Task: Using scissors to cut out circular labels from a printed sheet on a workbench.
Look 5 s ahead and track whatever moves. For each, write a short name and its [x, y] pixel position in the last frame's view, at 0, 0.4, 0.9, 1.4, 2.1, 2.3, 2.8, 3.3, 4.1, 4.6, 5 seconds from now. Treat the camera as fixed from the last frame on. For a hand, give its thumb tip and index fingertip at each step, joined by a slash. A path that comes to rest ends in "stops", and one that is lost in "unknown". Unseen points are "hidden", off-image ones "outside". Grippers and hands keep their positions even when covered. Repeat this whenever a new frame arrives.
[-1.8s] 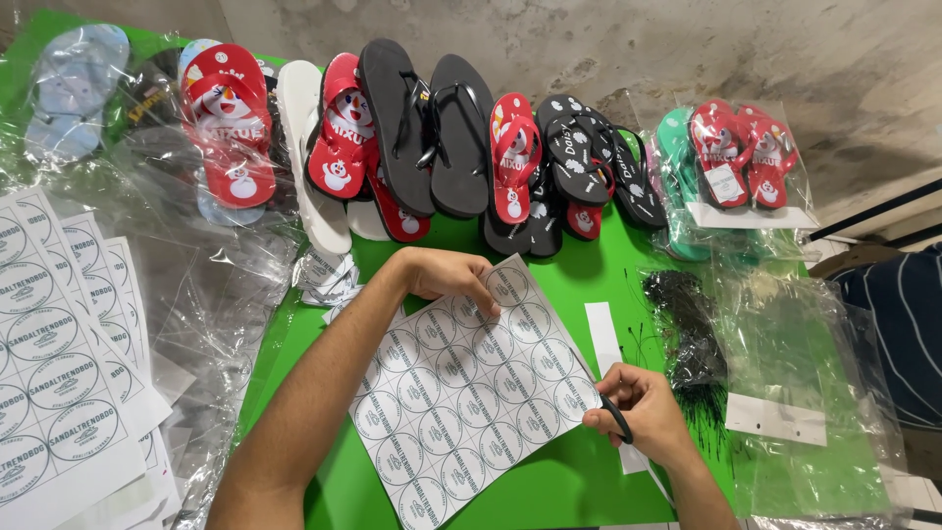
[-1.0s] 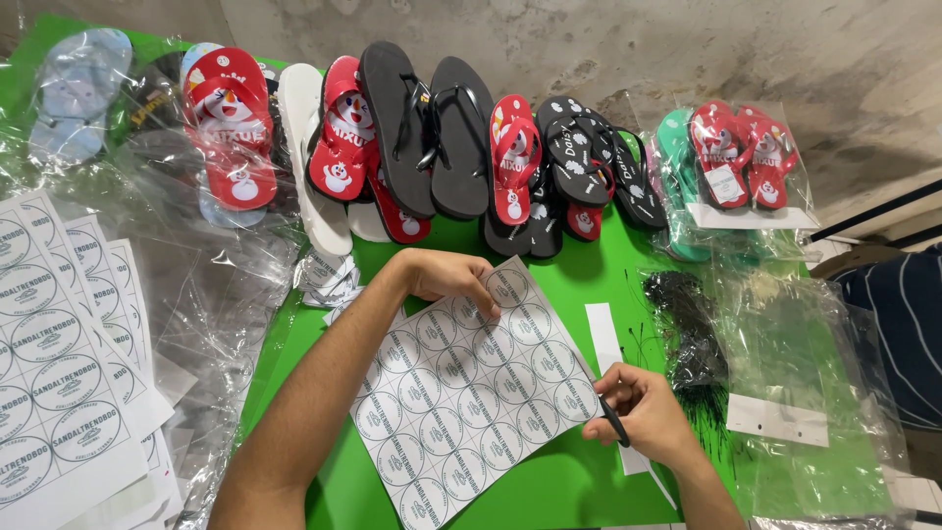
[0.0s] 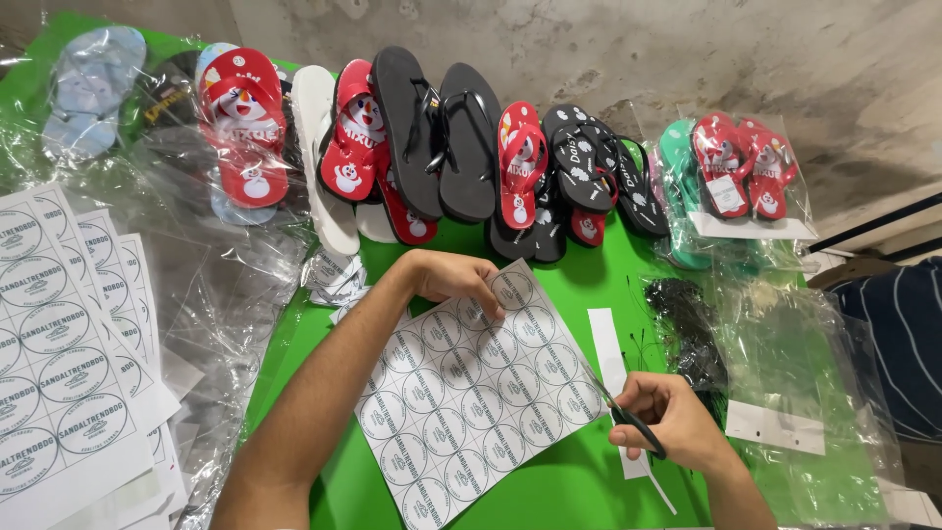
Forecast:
black-handled scissors: [618, 409] [625, 410] [608, 393] [604, 388] [602, 389] [600, 386] [602, 387] [600, 384] stops
right hand: [608, 440]/[624, 419] [620, 443]/[632, 419] [597, 419]/[611, 401] [598, 412]/[604, 393] [595, 415]/[608, 398] [588, 411]/[602, 394] [591, 414]/[599, 396] [586, 405]/[600, 394] [582, 402]/[600, 394] stops

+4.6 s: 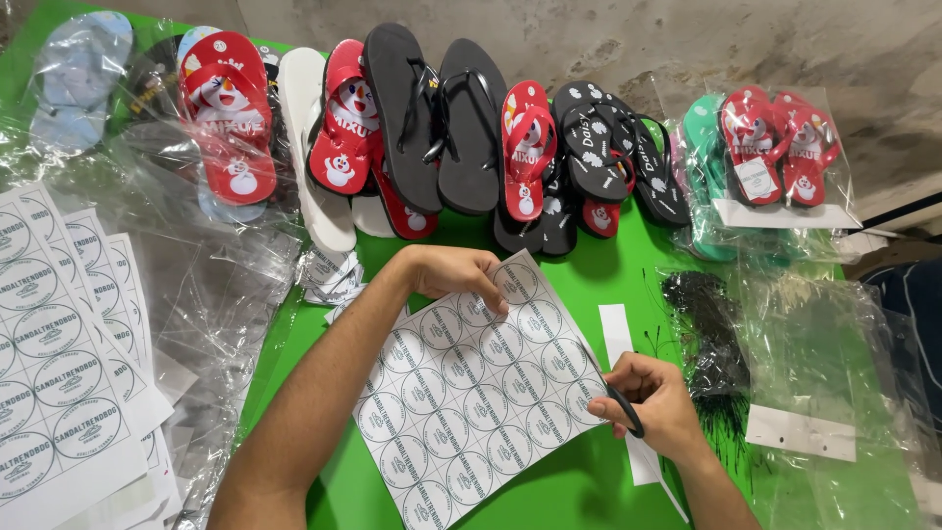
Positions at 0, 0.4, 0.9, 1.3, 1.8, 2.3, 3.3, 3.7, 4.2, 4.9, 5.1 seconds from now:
left hand: [506, 311]/[501, 318] [505, 312]/[504, 318] [504, 311]/[497, 318] [504, 314]/[495, 318] [504, 314]/[498, 319] [507, 313]/[481, 313] [505, 315]/[501, 322] [505, 315]/[497, 321] [506, 317]/[496, 322] [508, 317]/[485, 318] [507, 317]/[491, 323]

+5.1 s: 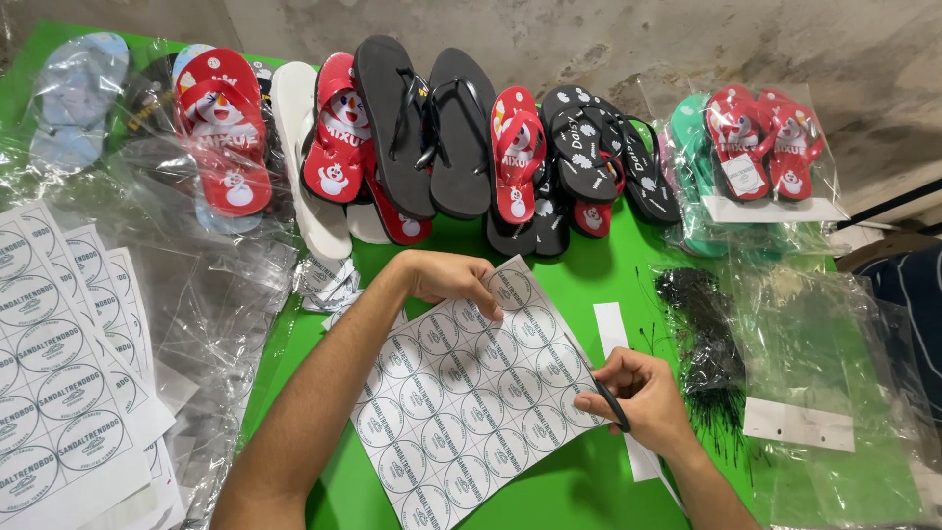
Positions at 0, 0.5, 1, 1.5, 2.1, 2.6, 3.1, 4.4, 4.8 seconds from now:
right hand: [576, 401]/[602, 392] [576, 401]/[601, 392] [575, 400]/[601, 392] [573, 399]/[599, 389] [572, 400]/[597, 390] [572, 397]/[596, 388] [570, 398]/[595, 387] [566, 394]/[590, 383] [567, 392]/[587, 380]

